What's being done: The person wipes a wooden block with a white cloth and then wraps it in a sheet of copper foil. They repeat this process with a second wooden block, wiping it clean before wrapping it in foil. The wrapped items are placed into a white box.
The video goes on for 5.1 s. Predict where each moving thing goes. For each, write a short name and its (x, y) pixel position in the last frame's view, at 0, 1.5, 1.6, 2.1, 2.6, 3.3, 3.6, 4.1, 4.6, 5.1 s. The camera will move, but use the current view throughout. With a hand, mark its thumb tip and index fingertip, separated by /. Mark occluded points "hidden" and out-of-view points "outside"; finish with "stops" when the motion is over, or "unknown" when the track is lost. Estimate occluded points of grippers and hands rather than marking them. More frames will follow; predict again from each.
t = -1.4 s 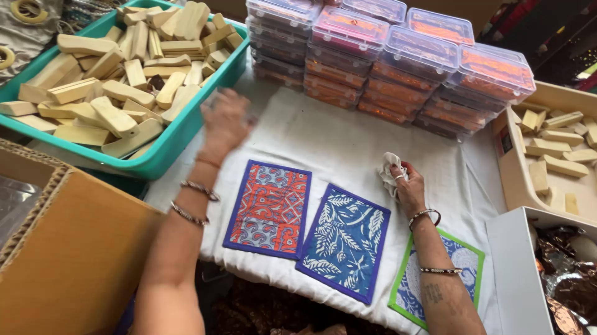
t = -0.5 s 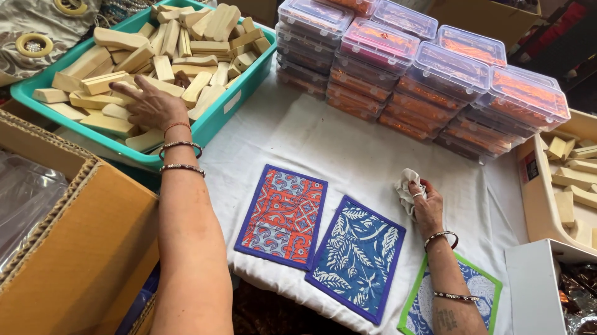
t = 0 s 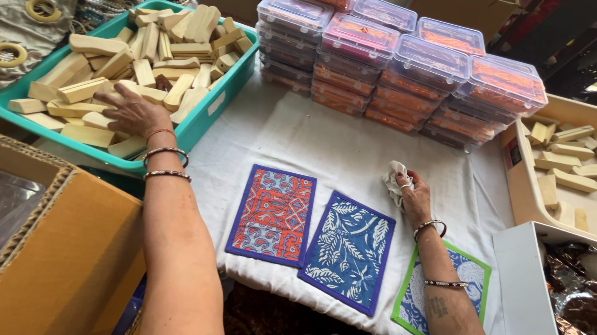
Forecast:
pale contoured wooden block: hidden (218, 102) (233, 124) (262, 139) stops
pale contoured wooden block: hidden hidden hidden hidden (193, 94) (209, 75) (259, 116) (272, 128) (306, 121) (385, 180)
pale narrow wooden block: hidden (215, 88) (212, 85) (144, 72) (119, 100) (119, 100) (119, 100) (119, 100) hidden hidden
left hand: (156, 107)/(121, 87) (205, 84)/(201, 80) (204, 82)/(202, 79) (146, 71)/(132, 72) (200, 93)/(188, 91) (212, 84)/(206, 69) (265, 126)/(258, 108) (266, 145)/(265, 127) (309, 131)/(298, 127) (383, 190)/(377, 171)

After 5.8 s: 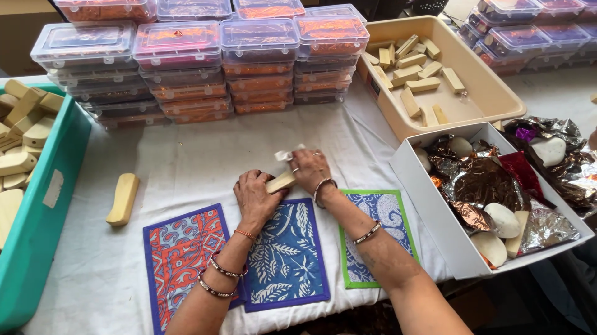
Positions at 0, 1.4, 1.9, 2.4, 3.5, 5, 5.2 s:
crumpled white cloth: (287, 156) (282, 159) (266, 170) (291, 148) (278, 164) (290, 154) (307, 145)
pale contoured wooden block: (281, 181) (281, 175) (284, 174) (288, 173) (281, 174) (283, 173) (293, 166)
left hand: (284, 190)/(272, 179) (281, 180)/(277, 173) (276, 181)/(268, 169) (284, 185)/(273, 170) (275, 182)/(272, 170) (284, 187)/(265, 157) (286, 180)/(278, 168)
right hand: (292, 160)/(293, 156) (288, 160)/(291, 155) (280, 169)/(276, 159) (299, 151)/(300, 143) (287, 164)/(284, 156) (295, 158)/(295, 149) (310, 148)/(312, 141)

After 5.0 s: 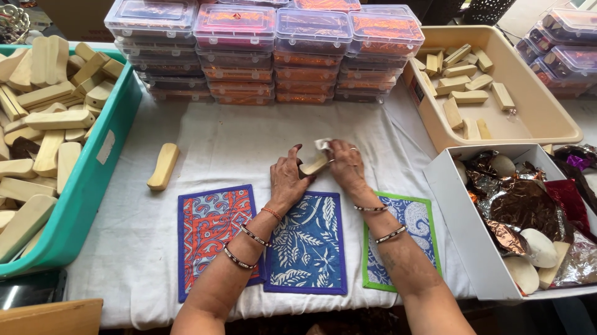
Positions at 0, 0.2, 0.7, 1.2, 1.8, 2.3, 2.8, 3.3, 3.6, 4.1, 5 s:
crumpled white cloth: (324, 146) (342, 140) (335, 142) (309, 155) (302, 162) (335, 139) (329, 141) (312, 156) (340, 140) (340, 144) (299, 178)
pale contoured wooden block: (163, 167) (163, 167) (163, 167) (163, 167) (163, 167) (163, 167) (163, 167) (163, 167) (163, 167) (163, 167) (273, 148)
pale contoured wooden block: (313, 164) (324, 159) (324, 165) (311, 168) (335, 156) (322, 164) (320, 162) (312, 166) (321, 160) (315, 160) (314, 155)
left hand: (314, 178)/(300, 145) (317, 171)/(310, 157) (314, 164)/(310, 161) (308, 166)/(305, 162) (309, 177)/(300, 160) (316, 169)/(306, 164) (311, 170)/(308, 158) (310, 167)/(304, 159) (308, 165)/(302, 159) (275, 152)/(266, 140) (273, 156)/(270, 138)
right hand: (328, 151)/(330, 142) (345, 143)/(348, 136) (339, 144)/(342, 144) (315, 158)/(317, 154) (306, 168)/(305, 154) (338, 142)/(342, 139) (333, 144)/(338, 140) (317, 160)/(319, 151) (342, 144)/(348, 138) (342, 143)/(347, 139) (306, 181)/(305, 173)

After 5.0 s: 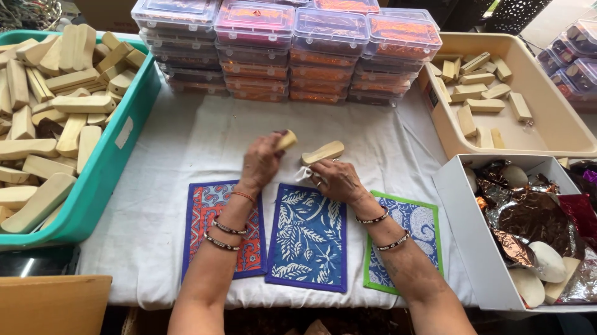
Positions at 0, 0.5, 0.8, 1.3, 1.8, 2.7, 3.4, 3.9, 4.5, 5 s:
crumpled white cloth: (306, 174) (347, 141) (374, 135) (314, 153) (350, 136) (317, 160) (357, 143) (323, 155) (323, 154) (345, 142)
pale contoured wooden block: (283, 142) (289, 141) (335, 170) (342, 156) (329, 162) (347, 154) (332, 158) (318, 161) (326, 162) (333, 164)
pale contoured wooden block: (323, 153) (326, 139) stops
left hand: (282, 151)/(281, 133) (294, 152)/(279, 143) (332, 180)/(323, 165) (318, 173)/(314, 147) (325, 173)/(320, 158) (320, 172)/(317, 156) (318, 170)/(311, 149) (315, 171)/(314, 152) (318, 163)/(314, 154) (321, 161)/(316, 160)
right hand: (313, 177)/(312, 170) (351, 146)/(354, 139) (378, 134)/(376, 136) (318, 158)/(321, 141) (354, 143)/(359, 139) (321, 165)/(321, 155) (361, 148)/(364, 142) (330, 155)/(332, 145) (330, 152)/(331, 149) (353, 140)/(356, 137)

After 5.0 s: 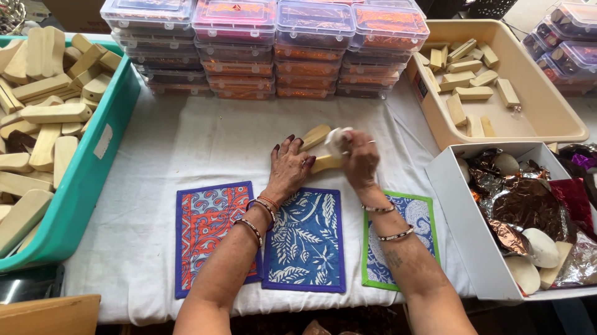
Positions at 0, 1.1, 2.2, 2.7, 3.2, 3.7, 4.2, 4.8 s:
crumpled white cloth: (338, 140) (341, 144) (358, 144) (378, 156) stops
pale contoured wooden block: (313, 137) (313, 137) (313, 137) (324, 143) (326, 145) (331, 137) (325, 150) (319, 153)
left hand: (314, 161)/(308, 160) (316, 171)/(306, 153) (316, 173)/(312, 155) (311, 175)/(319, 158) (315, 176)/(314, 158) (310, 165)/(305, 150) (313, 160)/(308, 141) (306, 145)/(299, 152)
right hand: (346, 137)/(347, 134) (344, 141)/(350, 141) (355, 133)/(362, 127) (335, 155)/(333, 128) (333, 155)/(337, 136) (350, 136)/(348, 131) (344, 140)/(339, 140) (329, 147)/(339, 150)

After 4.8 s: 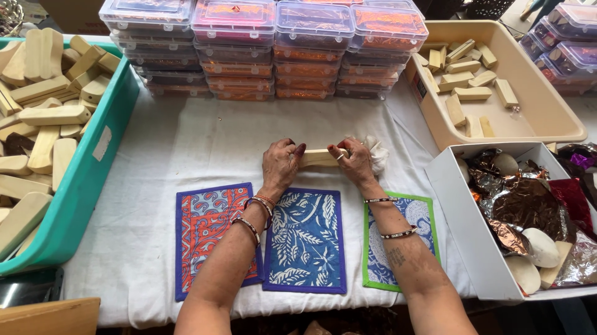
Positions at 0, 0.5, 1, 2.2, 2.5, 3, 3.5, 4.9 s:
crumpled white cloth: (377, 154) (377, 154) (377, 154) (377, 154) (377, 154) (377, 154) (377, 154) (343, 148)
left hand: (305, 146)/(298, 153) (314, 158)/(305, 152) (316, 164)/(312, 140) (321, 176)/(316, 144) (320, 177)/(316, 146) (318, 175)/(313, 147) (314, 173)/(311, 147) (317, 176)/(302, 131)
right hand: (328, 147)/(338, 151) (330, 146)/(335, 148) (328, 149)/(331, 140) (327, 152)/(338, 130) (394, 119)/(424, 103) outside (335, 156)/(345, 138) (347, 150)/(347, 144)

